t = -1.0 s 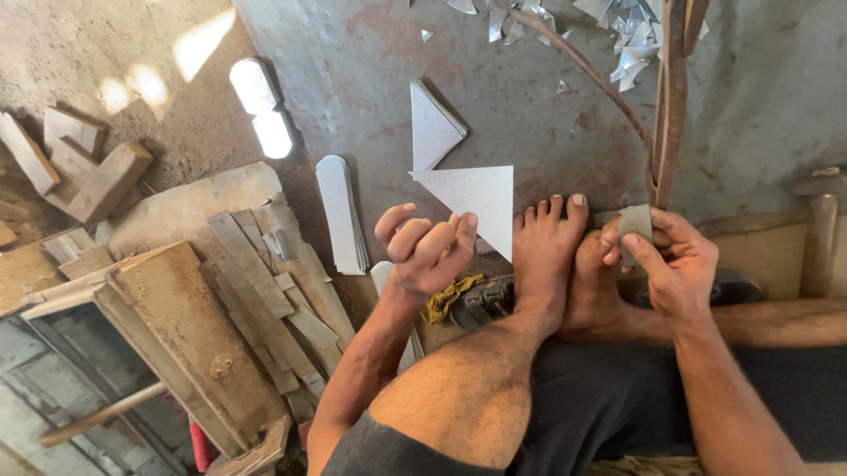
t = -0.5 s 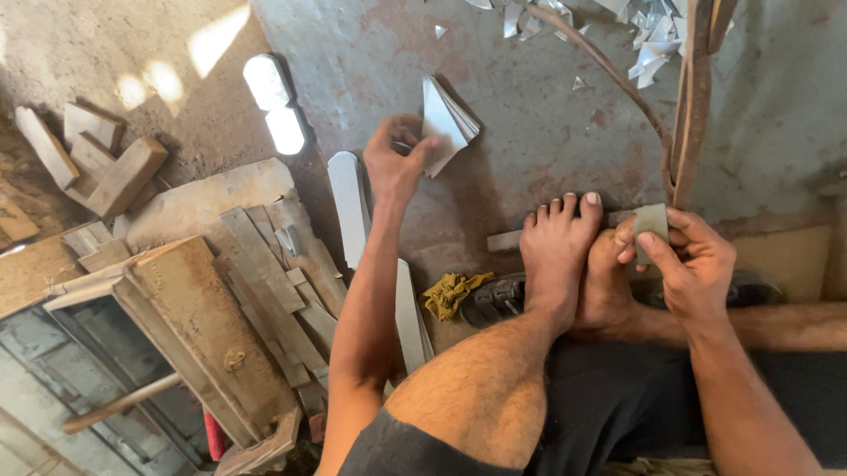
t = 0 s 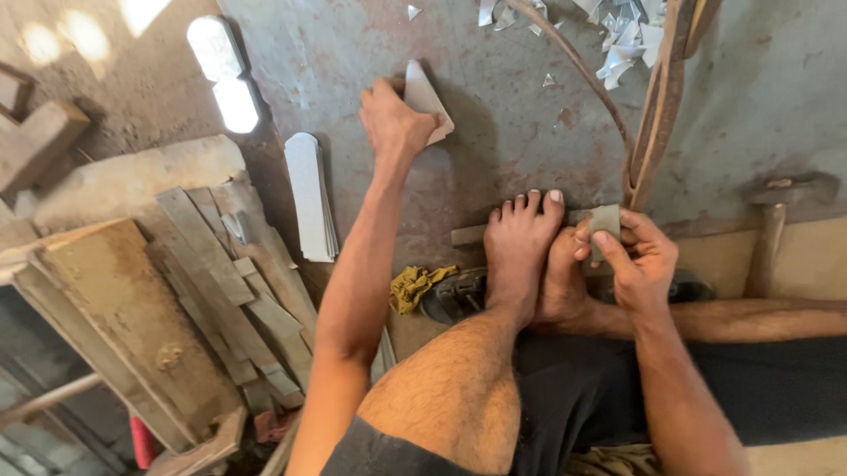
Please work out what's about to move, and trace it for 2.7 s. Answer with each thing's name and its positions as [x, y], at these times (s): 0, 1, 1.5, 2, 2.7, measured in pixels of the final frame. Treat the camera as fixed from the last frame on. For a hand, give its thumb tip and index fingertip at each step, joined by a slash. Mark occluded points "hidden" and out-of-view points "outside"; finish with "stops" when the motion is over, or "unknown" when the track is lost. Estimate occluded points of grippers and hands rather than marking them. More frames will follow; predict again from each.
stack of triangular metal sheets: [426, 106] [415, 128] [390, 119] stops
triangular metal sheet: hidden hidden hidden [394, 113] [492, 191]
small piece of sandpaper: [605, 225] [609, 228] [601, 229] [596, 233] [562, 211]
left hand: [442, 116]/[401, 79] [394, 141]/[436, 126] [394, 135]/[427, 140] [409, 124]/[370, 97] [478, 160]/[471, 94]
right hand: [601, 233]/[599, 215] [603, 236]/[602, 219] [596, 238]/[595, 219] [592, 241]/[591, 219] [559, 222]/[574, 185]

